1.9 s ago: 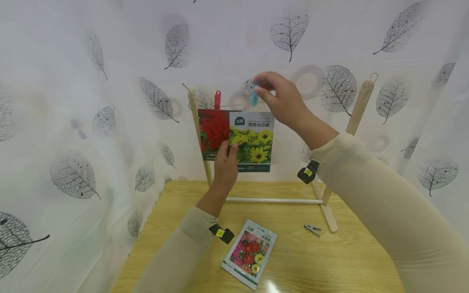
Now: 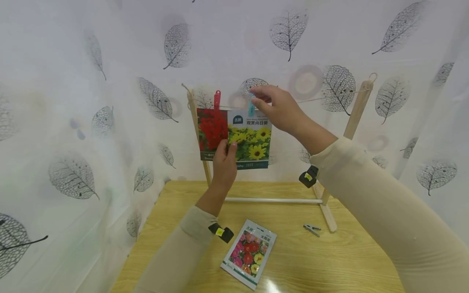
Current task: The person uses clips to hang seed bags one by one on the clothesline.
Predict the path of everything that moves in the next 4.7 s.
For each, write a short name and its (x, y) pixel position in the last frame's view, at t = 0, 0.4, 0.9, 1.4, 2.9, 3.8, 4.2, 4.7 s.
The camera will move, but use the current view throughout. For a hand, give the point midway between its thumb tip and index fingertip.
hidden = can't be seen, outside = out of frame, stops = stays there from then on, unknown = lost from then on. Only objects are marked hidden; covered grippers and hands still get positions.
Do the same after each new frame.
left hand: (236, 144) (234, 146) (231, 148) (227, 149) (229, 155) (230, 158) (231, 161) (230, 164)
right hand: (251, 95) (251, 96) (252, 96) (258, 92) (275, 119) (281, 133) (284, 139) (290, 147)

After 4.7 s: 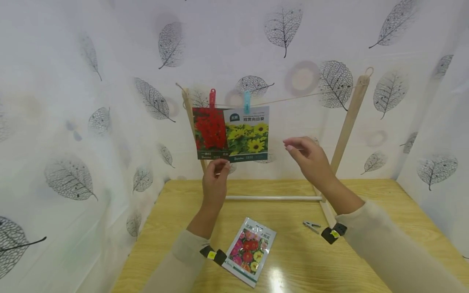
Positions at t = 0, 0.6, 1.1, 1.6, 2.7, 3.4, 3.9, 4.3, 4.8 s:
left hand: (227, 163) (228, 168) (229, 172) (231, 175) (232, 183) (233, 192) (236, 198) (238, 203) (240, 209)
right hand: (286, 145) (290, 153) (293, 159) (296, 165) (299, 178) (302, 189) (303, 196) (304, 200) (304, 207)

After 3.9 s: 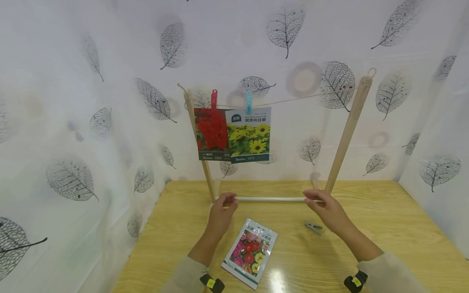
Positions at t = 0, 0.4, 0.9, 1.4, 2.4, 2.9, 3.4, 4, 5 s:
left hand: (237, 199) (239, 204) (241, 210) (242, 217) (244, 233) (245, 239) stops
right hand: (305, 197) (306, 202) (306, 208) (307, 214) (309, 222) (312, 226) (314, 229) stops

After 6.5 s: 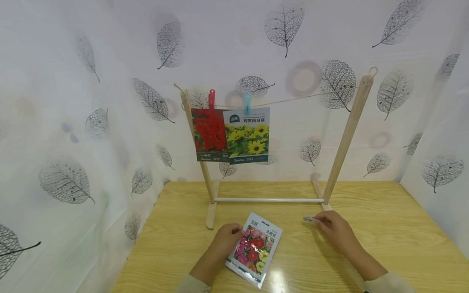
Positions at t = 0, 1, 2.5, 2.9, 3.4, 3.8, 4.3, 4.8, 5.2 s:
white seed packet with multicolored flowers: (254, 249) (260, 236) (262, 225) (262, 221) (263, 218) (263, 216) (264, 214) stops
gray metallic clip: (311, 220) (312, 219) (318, 209) (319, 207) (318, 204) (318, 203) (319, 201) (320, 197) (319, 195)
left hand: (245, 234) (248, 225) (247, 214) (247, 211) (248, 209) (248, 206) (248, 204) stops
right hand: (316, 222) (316, 216) (322, 204) (322, 202) (321, 199) (322, 197) (322, 194) (323, 192) (323, 189)

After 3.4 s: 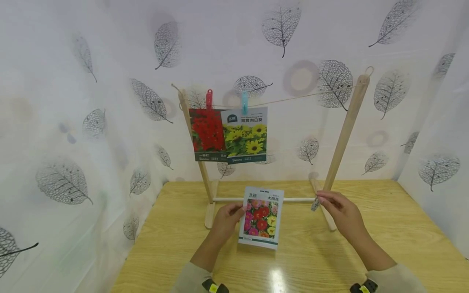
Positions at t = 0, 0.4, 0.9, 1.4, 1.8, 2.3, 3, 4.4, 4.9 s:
white seed packet with multicolored flowers: (262, 217) (261, 215) (262, 214) (262, 212) (262, 210) (262, 208) (262, 205) (265, 200) (266, 196)
gray metallic clip: (316, 203) (316, 202) (317, 200) (318, 196) (317, 195) (316, 191) (317, 186) (315, 171) (315, 166)
left hand: (246, 209) (246, 206) (246, 204) (246, 203) (246, 201) (246, 200) (246, 197) (248, 192) (250, 188)
right hand: (319, 198) (319, 196) (320, 193) (320, 191) (320, 188) (320, 185) (319, 179) (317, 163) (318, 158)

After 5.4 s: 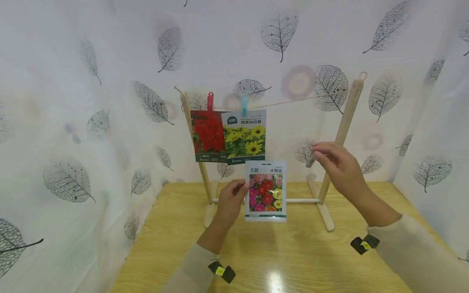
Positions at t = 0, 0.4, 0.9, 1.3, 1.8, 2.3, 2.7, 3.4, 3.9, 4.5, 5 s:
white seed packet with multicolored flowers: (266, 191) (267, 186) (267, 182) (268, 179) (269, 176) (270, 172) (273, 168) (276, 159) (277, 152) (277, 147) (276, 143)
gray metallic clip: (311, 160) (310, 155) (310, 152) (308, 149) (304, 146) (302, 142) (300, 136) (299, 126) (295, 119) (292, 108) (287, 102)
left hand: (249, 184) (250, 179) (251, 175) (251, 173) (252, 169) (253, 165) (256, 161) (258, 154) (259, 148) (261, 142) (260, 138)
right hand: (315, 152) (314, 148) (313, 145) (311, 142) (307, 138) (305, 134) (302, 130) (302, 119) (298, 111) (295, 99) (289, 92)

